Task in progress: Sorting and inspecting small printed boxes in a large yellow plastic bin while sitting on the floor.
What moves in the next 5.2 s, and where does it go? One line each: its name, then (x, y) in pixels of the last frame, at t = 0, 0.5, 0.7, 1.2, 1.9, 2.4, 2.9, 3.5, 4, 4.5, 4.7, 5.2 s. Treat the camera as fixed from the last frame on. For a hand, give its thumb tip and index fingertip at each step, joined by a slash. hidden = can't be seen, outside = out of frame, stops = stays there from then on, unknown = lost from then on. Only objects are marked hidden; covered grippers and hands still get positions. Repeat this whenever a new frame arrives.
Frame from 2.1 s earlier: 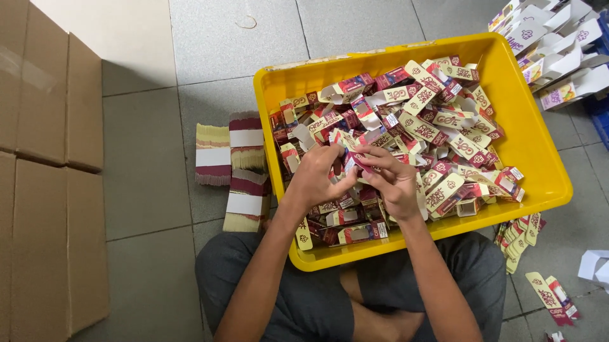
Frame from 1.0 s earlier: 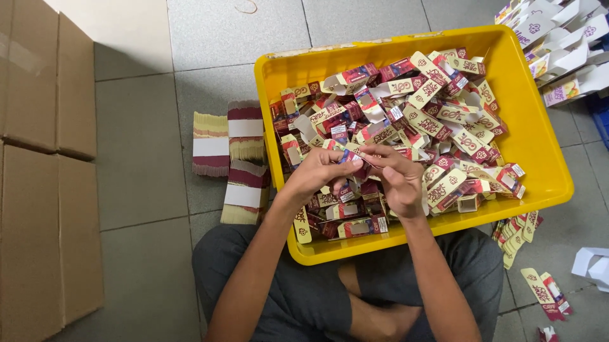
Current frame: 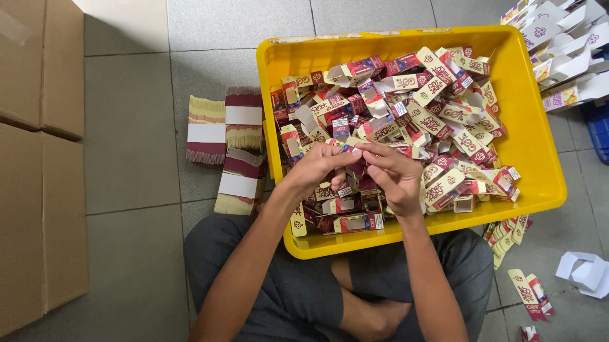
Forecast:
small cream and maroon printed box: (350, 155) (349, 150) (345, 150) (338, 148) (341, 152) stops
left hand: (356, 153)/(343, 171) (360, 162)/(357, 169) (359, 166)/(354, 170) (352, 159)/(351, 168) (350, 163)/(354, 161) (352, 163)/(355, 157) (356, 164)/(360, 159) (357, 166)/(360, 161) (356, 168)/(360, 165) (355, 166)/(359, 161) (357, 162)/(362, 156) (356, 162)/(360, 152)
right hand: (370, 166)/(365, 155) (368, 163)/(373, 157) (365, 164)/(369, 162) (359, 166)/(357, 158) (355, 160)/(358, 154) (364, 154)/(364, 150) (367, 154)/(367, 155) (366, 157)/(363, 158) (365, 156)/(364, 159) (356, 163)/(363, 158) stops

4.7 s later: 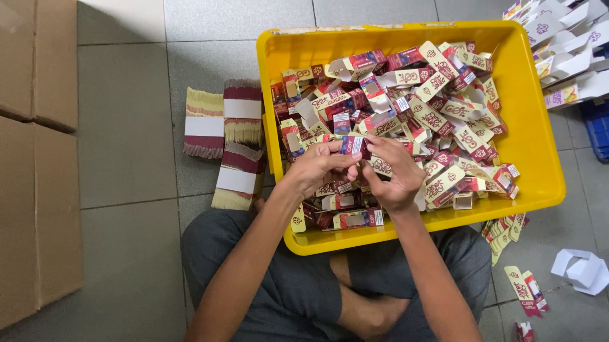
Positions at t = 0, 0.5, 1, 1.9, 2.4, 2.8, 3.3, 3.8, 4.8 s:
small cream and maroon printed box: (346, 144) (345, 144) (348, 145) (347, 144) (344, 138) (346, 139) (347, 135) (345, 135) (334, 130)
left hand: (356, 157)/(361, 150) (355, 156)/(359, 147) (355, 157)/(360, 150) (359, 155)/(361, 149) (358, 147)/(358, 139) (361, 147)/(361, 140) (362, 146)/(361, 136) (361, 149)/(358, 140) (352, 146)/(347, 144)
right hand: (359, 159)/(366, 144) (359, 156)/(362, 150) (364, 156)/(368, 148) (364, 155)/(364, 152) (360, 144)/(370, 136) (359, 149)/(366, 136) (359, 147)/(369, 135) (362, 147)/(370, 135) (349, 147)/(356, 131)

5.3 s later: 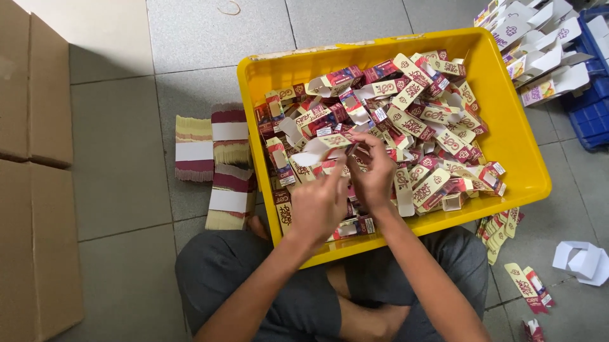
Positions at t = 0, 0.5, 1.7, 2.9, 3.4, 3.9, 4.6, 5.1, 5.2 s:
small cream and maroon printed box: (328, 144) (342, 157) (324, 138) (314, 152) (315, 156) stops
left hand: (344, 177)/(343, 160) (357, 190)/(359, 170) (336, 166)/(325, 145) (345, 167)/(336, 172) (332, 155)/(330, 164) (334, 155)/(328, 167) (335, 155)/(337, 162) (331, 161)/(330, 171) (331, 162)/(328, 173)
right hand: (341, 154)/(352, 136) (339, 161)/(354, 139) (336, 158)/(346, 148) (334, 163)/(335, 157) (337, 159)/(335, 156) (339, 158)/(339, 154) (347, 155)/(346, 153) (339, 162)/(344, 153) (341, 163)/(342, 161)

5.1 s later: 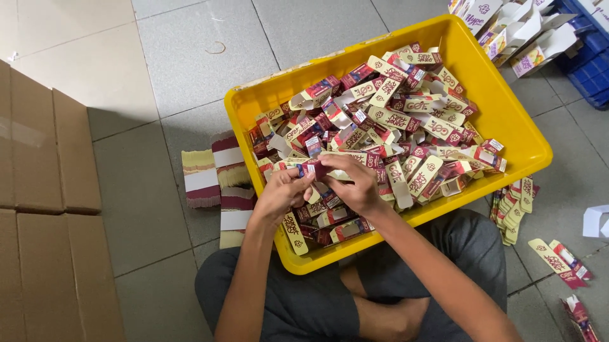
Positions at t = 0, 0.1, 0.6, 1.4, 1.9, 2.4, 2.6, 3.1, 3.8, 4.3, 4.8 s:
small cream and maroon printed box: (307, 170) (305, 169) (307, 169) (303, 139) stops
small cream and maroon printed box: (560, 262) (560, 262) (560, 262) (546, 249) (555, 232) (343, 167) (327, 155) (320, 145) (322, 149) (320, 146) (320, 143)
left hand: (311, 170)/(312, 181) (310, 172)/(309, 182) (313, 176)/(305, 184) (294, 168)/(291, 144) (302, 174)/(299, 146) (346, 205)/(355, 180) (329, 195)/(335, 161) (317, 170)/(318, 147) (326, 170)/(322, 135) (328, 169)/(312, 134) (316, 164)/(305, 136)
right hand: (317, 170)/(318, 162) (319, 171)/(318, 170) (328, 172)/(323, 175) (545, 248)/(578, 232) (563, 257)/(578, 246) (380, 195)/(366, 186) (351, 176)/(338, 151) (334, 156)/(322, 141) (327, 157)/(328, 138) (320, 157)/(322, 136) (323, 157)/(329, 123)

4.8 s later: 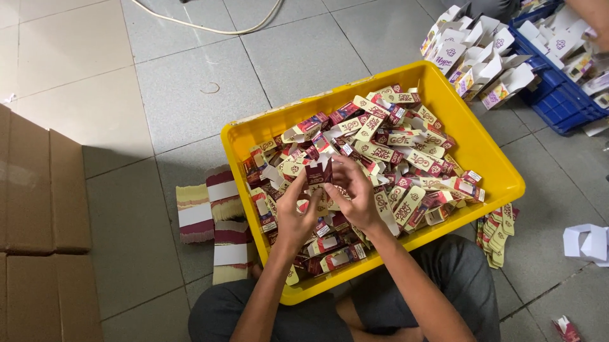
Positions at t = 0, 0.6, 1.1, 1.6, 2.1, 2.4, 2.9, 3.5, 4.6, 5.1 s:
small cream and maroon printed box: (319, 173) (321, 179) (330, 185) (335, 184) (331, 188) (327, 188) (323, 189) (322, 186) (309, 193) (306, 195)
left hand: (317, 193)/(306, 167) (322, 195)/(309, 165) (328, 202)/(325, 178) (327, 199)/(335, 185) (325, 199)/(328, 190) (323, 200)/(328, 189) (322, 199)/(317, 181) (319, 200)/(317, 193) (314, 198)/(315, 199) (315, 198)/(313, 203)
right hand: (323, 186)/(329, 155) (325, 192)/(323, 160) (335, 183)/(326, 175) (336, 186)/(331, 174) (337, 186)/(325, 177) (333, 189)/(328, 183) (329, 194)/(325, 186) (325, 195)/(324, 194) (319, 197)/(317, 194) (319, 197)/(319, 197)

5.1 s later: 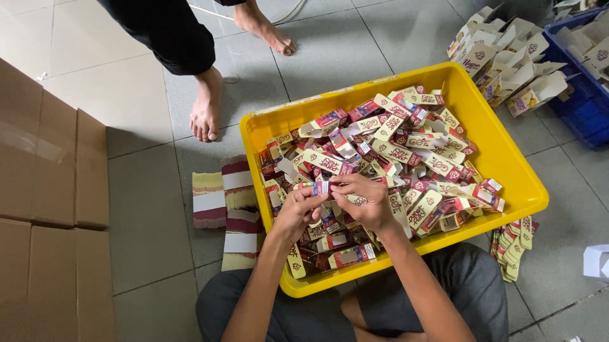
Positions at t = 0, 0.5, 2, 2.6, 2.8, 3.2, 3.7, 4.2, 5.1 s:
left hand: (327, 193)/(325, 198) (324, 194)/(321, 200) (320, 189)/(314, 198) (320, 192)/(314, 199) (316, 191)/(311, 197) (317, 191)/(314, 196) (317, 188)/(313, 193) (321, 192)/(323, 195) (317, 191)/(320, 192)
right hand: (332, 192)/(332, 192) (331, 195)/(329, 193) (326, 186)/(326, 186) (328, 189)/(327, 189) (324, 194)/(320, 188) (324, 194)/(319, 188) (327, 190)/(323, 180) (331, 186)/(328, 184) (324, 194)/(322, 189)

